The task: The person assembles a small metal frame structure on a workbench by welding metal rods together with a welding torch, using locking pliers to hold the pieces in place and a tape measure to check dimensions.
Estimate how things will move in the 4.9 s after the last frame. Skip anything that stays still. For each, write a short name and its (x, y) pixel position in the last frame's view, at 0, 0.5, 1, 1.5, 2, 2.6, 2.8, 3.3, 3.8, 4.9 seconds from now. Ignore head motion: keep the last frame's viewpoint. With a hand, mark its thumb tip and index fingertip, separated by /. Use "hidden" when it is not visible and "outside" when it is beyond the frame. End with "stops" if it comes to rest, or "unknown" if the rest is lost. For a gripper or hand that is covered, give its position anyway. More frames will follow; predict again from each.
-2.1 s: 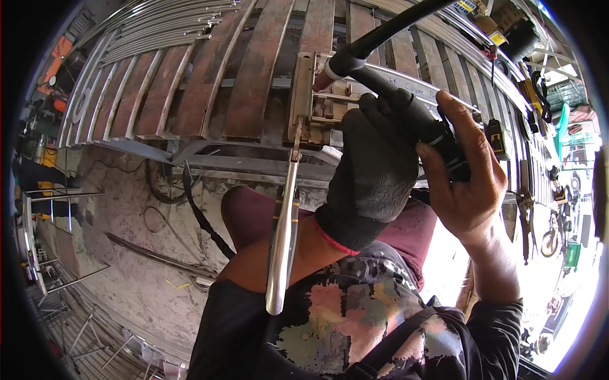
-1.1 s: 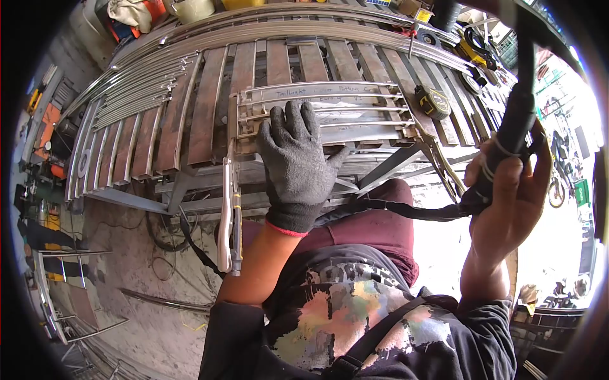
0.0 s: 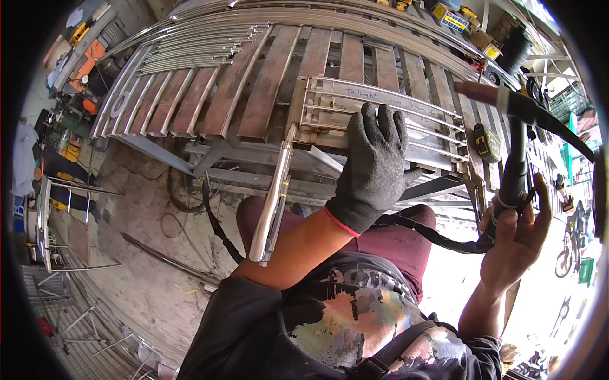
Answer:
black TIG welding torch with pink nozzle: (516, 166) (406, 101) (370, 91) (373, 93) (369, 94) (360, 90) (359, 90) (356, 88) (349, 88) (335, 43)
left hand: (420, 167)/(396, 112) (406, 163)/(387, 107) (398, 146)/(379, 107) (395, 143)/(379, 103) (395, 142)/(378, 101) (397, 144)/(372, 103) (396, 145)/(373, 103) (399, 145)/(374, 101) (400, 141)/(375, 102) (408, 175)/(397, 140)
right hand: (509, 208)/(534, 177) (442, 148)/(447, 93) (400, 125)/(403, 80) (396, 122)/(394, 78) (396, 123)/(388, 80) (388, 116)/(376, 74) (387, 117)/(373, 73) (390, 115)/(370, 72) (384, 115)/(355, 72) (398, 63)/(366, 14)

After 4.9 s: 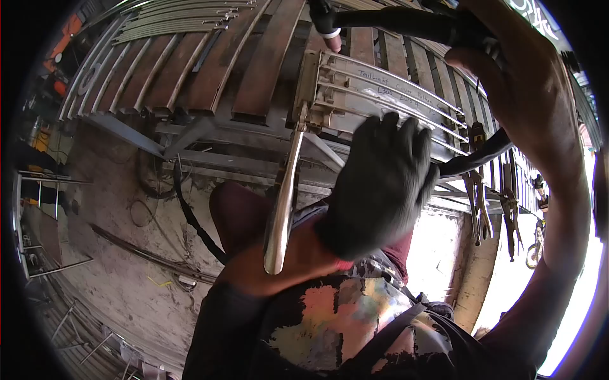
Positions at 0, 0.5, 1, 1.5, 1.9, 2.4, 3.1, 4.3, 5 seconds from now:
black TIG welding torch with pink nozzle: (400, 20) (394, 21) (347, 16) (330, 41) (327, 44) (328, 44) (326, 48) stops
left hand: (432, 172)/(424, 135) (242, 39)/(239, 12) (276, 28)/(290, 23) (292, 48)/(290, 33) (310, 40)/(305, 41) (306, 18)/(305, 36) (325, 32)/(319, 41) (330, 33)/(320, 46) (338, 32)/(321, 47)
right hand: (463, 62)/(452, 4) (442, 38)/outside (431, 33)/(417, 14) (421, 60)/(408, 42) (417, 59)/(405, 38) (420, 61)/(408, 39) (417, 61)/(403, 35) (416, 67)/(403, 35) (411, 63)/(397, 29)

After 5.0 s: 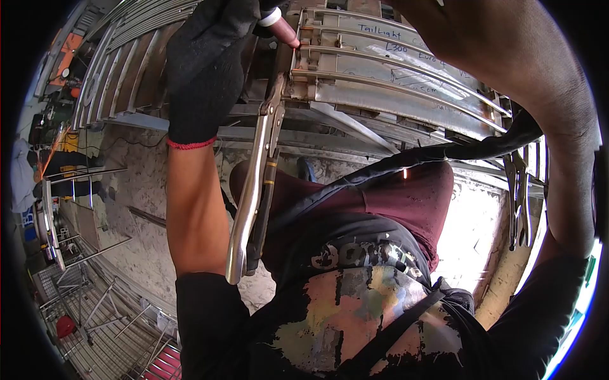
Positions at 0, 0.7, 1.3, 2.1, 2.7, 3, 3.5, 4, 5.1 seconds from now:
black TIG welding torch with pink nozzle: (267, 7) (266, 7) (261, 7) (260, 8) outside outside hidden (422, 41) (401, 57)
left hand: outside/(279, 5) outside outside/(274, 1) outside/(266, 1) (222, 22)/(233, 2) (108, 139)/(107, 81) (427, 191)/(441, 124) (401, 101)/(398, 52) (398, 123)/(392, 111)

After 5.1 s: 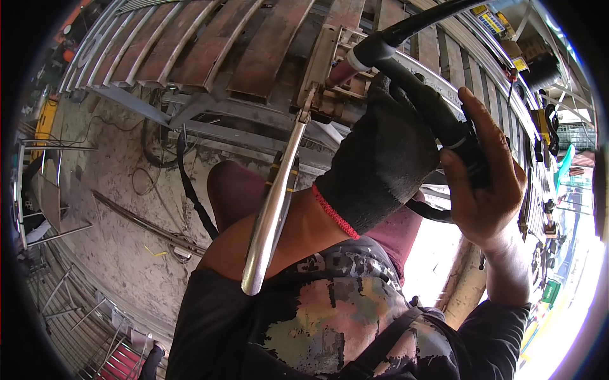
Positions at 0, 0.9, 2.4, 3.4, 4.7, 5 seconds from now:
black TIG welding torch with pink nozzle: (423, 97) (424, 99) (425, 100) hidden (549, 132) (537, 125)
left hand: (402, 151)/(398, 139) (404, 147)/(399, 136) (405, 146)/(404, 133) (414, 162)/(437, 93) (518, 121)/(514, 118) (509, 122)/(506, 120)

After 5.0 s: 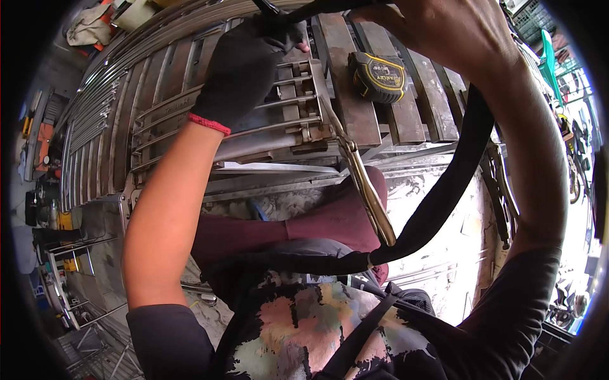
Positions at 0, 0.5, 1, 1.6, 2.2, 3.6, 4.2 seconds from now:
black TIG welding torch with pink nozzle: (319, 6) (295, 23) (292, 30) (298, 42) stops
left hand: (295, 43)/(302, 42) (272, 53)/(281, 46) (270, 51)/(280, 45) (285, 40)/(294, 44) (290, 35)/(296, 41) (270, 56)/(278, 53) (304, 35)/(309, 43)
right hand: (365, 6)/outside (354, 13)/outside (360, 12)/outside (363, 13)/outside (362, 15)/outside (358, 17)/outside (372, 1)/outside

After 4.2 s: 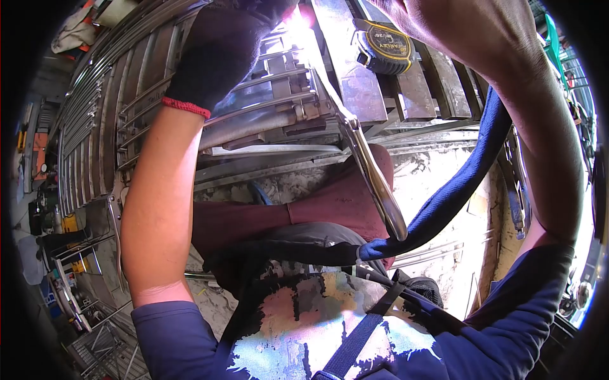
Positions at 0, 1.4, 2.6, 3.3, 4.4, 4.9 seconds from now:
black TIG welding torch with pink nozzle: (287, 9) (294, 14) (306, 23) (404, 37) stops
left hand: (291, 0)/(297, 9) (290, 6)/(293, 10) outside/(320, 1) (321, 10)/(313, 13) (307, 11)/(314, 7) (308, 17)/(305, 11)
right hand: outside outside (422, 46)/outside (420, 71)/(432, 26) (422, 68)/(423, 30) (422, 67)/(429, 27)

